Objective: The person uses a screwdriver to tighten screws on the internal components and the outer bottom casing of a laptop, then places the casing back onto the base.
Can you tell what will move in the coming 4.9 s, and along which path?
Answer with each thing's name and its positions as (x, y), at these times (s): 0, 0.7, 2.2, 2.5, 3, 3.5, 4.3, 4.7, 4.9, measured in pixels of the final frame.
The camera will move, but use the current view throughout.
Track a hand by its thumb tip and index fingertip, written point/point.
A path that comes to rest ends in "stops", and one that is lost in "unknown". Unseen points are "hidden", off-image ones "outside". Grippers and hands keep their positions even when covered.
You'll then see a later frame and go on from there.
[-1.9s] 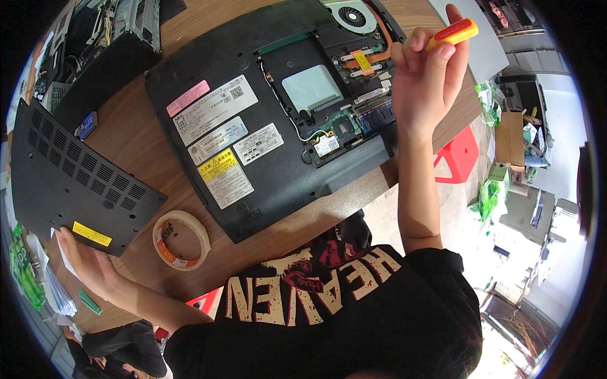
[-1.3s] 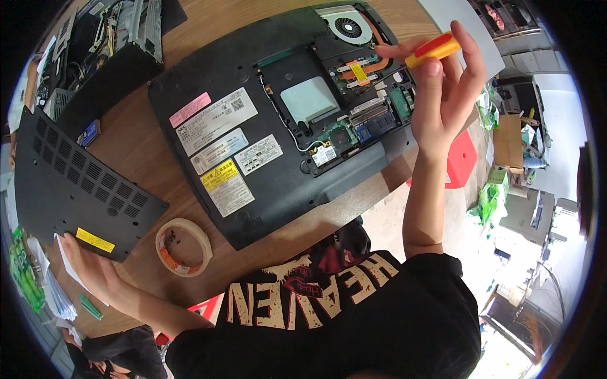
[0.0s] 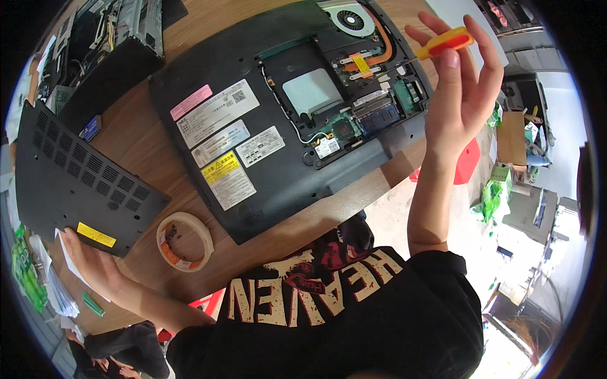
yellow and red screwdriver: (432, 49) (429, 46) (430, 43) (440, 48) (437, 50) (431, 62) (423, 42) (444, 48) (462, 52)
right hand: (445, 51)/(461, 21) (426, 41)/(459, 17) (418, 47)/(468, 12) (432, 47)/(482, 20) (430, 47)/(478, 20) (445, 55)/(459, 24) (423, 32)/(466, 3) (434, 46)/(481, 23) (443, 51)/(491, 30)

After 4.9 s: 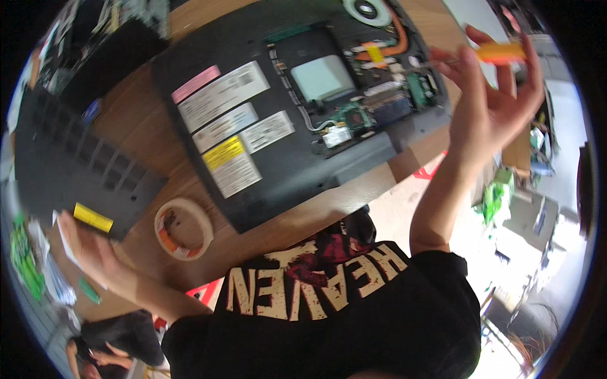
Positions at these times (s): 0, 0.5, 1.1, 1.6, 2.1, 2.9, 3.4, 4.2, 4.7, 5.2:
yellow and red screwdriver: (484, 54) (237, 220) (242, 224) (232, 253) (287, 291) (428, 141) (408, 179) (411, 116) (407, 152) (401, 131)
black vented laptop cover panel: (79, 167) (132, 144) (167, 137) (168, 134) (164, 133) (82, 175) (83, 166) (87, 152) (71, 163) (82, 164)
left hand: (65, 217)/(63, 206) (81, 185)/(79, 173) (112, 166)/(114, 149) (118, 164)/(120, 148) (114, 167)/(112, 153) (85, 188)/(85, 172) (86, 191)/(88, 170) (83, 187)/(86, 164) (79, 193)/(81, 171) (82, 197)/(83, 173)
right hand: (465, 51)/(513, 37) (229, 225)/(249, 209) (240, 223)/(257, 216) (246, 254)/(211, 253) (293, 283)/(298, 285) (431, 140)/(475, 112) (376, 183)/(418, 189) (463, 109)/(392, 86) (480, 149)/(405, 123) (493, 177)/(441, 128)

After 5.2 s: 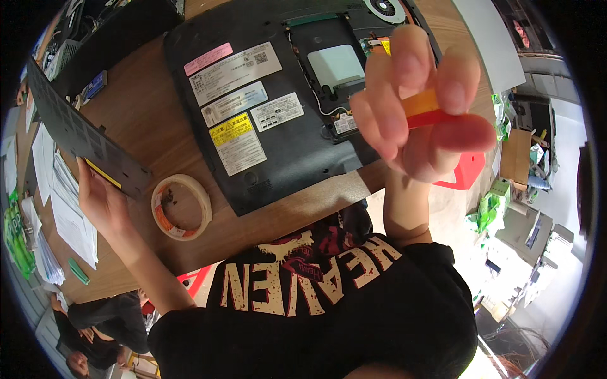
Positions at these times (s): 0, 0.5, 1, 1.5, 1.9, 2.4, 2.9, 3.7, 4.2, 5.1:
yellow and red screwdriver: (419, 109) (430, 144) (448, 178) (413, 148) (497, 131) (478, 115) (471, 92) (441, 130) (463, 116) (404, 145)
black vented laptop cover panel: (83, 137) (96, 139) (112, 138) (111, 137) (132, 88) (110, 94) (133, 76) (97, 136) (107, 132) (110, 139)
left hand: (81, 171)/(83, 146) (80, 171)/(84, 146) (79, 175)/(82, 150) (78, 172)/(81, 147) (92, 138)/(93, 133) (91, 137)/(94, 115) (97, 137)/(96, 130) (76, 168)/(80, 149) (77, 166)/(82, 148) (78, 175)/(81, 154)
right hand: (504, 162)/(459, 107) (503, 162)/(452, 140) (466, 210)/(477, 183) (478, 201)/(488, 169) (496, 167)/(495, 122) (486, 110)/(487, 89) (501, 102)/(496, 78) (472, 144)/(473, 91) (528, 163)/(493, 93) (497, 226)/(484, 202)

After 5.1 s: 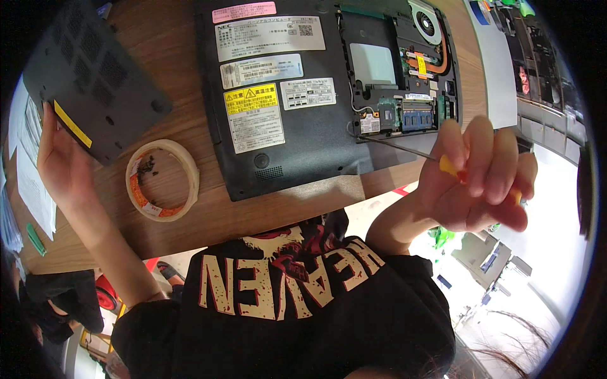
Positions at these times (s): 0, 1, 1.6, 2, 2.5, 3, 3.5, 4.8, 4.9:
yellow and red screwdriver: (452, 168) (404, 168) (453, 163) (417, 161) (431, 158) (486, 153) (399, 165) (473, 133) (474, 135)
black vented laptop cover panel: (92, 83) (99, 83) (108, 84) (112, 87) (107, 92) (118, 84) hidden (104, 51) (105, 50)
right hand: (515, 252)/(511, 233) (508, 249)/(489, 259) (532, 242)/(516, 186) (537, 214)/(525, 209) (543, 226)/(528, 195) (537, 203)/(532, 184) (510, 263)/(494, 271) (526, 167)/(511, 116) (526, 168)/(511, 115)

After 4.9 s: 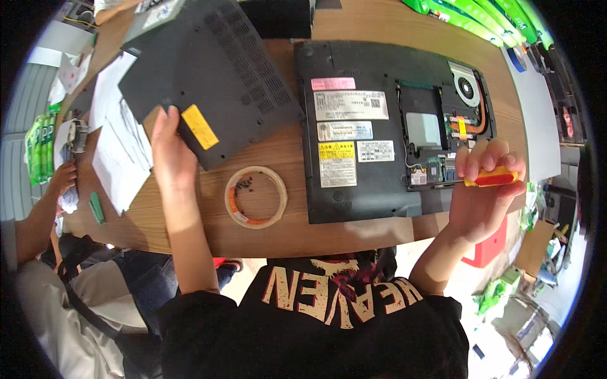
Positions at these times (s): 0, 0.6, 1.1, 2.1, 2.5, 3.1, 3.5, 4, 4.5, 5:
yellow and red screwdriver: (482, 178) (492, 178) (490, 196) (492, 223) (491, 235) (445, 157) (423, 131) (422, 136) (448, 176) (456, 184)
black vented laptop cover panel: (214, 83) (223, 104) (256, 117) stops
left hand: (169, 108)/(176, 95) (188, 113)/(178, 108) (235, 106)/(242, 85) (416, 194)/(422, 187) (416, 193)/(417, 183) (406, 184)/(407, 176) (411, 182)/(413, 176) stops
right hand: (526, 198)/(508, 157) (524, 186)/(510, 158) (524, 199)/(496, 193) (511, 228)/(481, 230) (504, 191)/(478, 235) (426, 176)/(437, 167) (420, 153)/(429, 144) (449, 153)/(456, 143) (470, 221)/(479, 204) (460, 208)/(467, 187)

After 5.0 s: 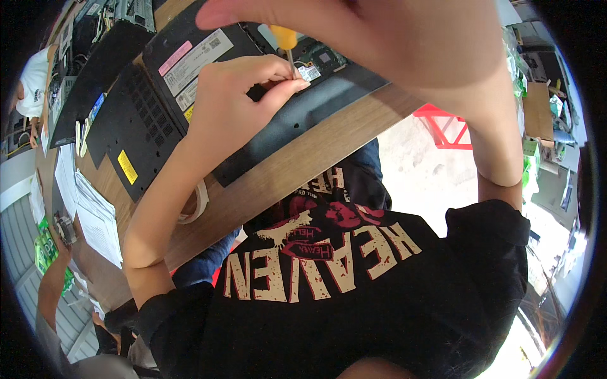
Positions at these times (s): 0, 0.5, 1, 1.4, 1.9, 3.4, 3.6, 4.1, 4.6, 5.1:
yellow and red screwdriver: (285, 38) (295, 35) (308, 34) (302, 33) (283, 21) (273, 39) (263, 30) (400, 1) (481, 35) (510, 24)
left hand: (298, 83)/(291, 78) (293, 83)/(300, 79) (296, 84)/(297, 78) (300, 82)/(296, 79) (293, 86)/(289, 82) (288, 90)/(285, 78) (290, 89)/(287, 69) (288, 85)/(284, 75) (176, 207)/(170, 198) (181, 167)/(180, 154)
right hand: (324, 61)/(314, 30) (315, 55)/(300, 23) (345, 43)/(325, 10) (333, 56)/(304, 23) (363, 41)/(332, 2) (311, 49)/(274, 9) (302, 50)/(261, 9) unknown

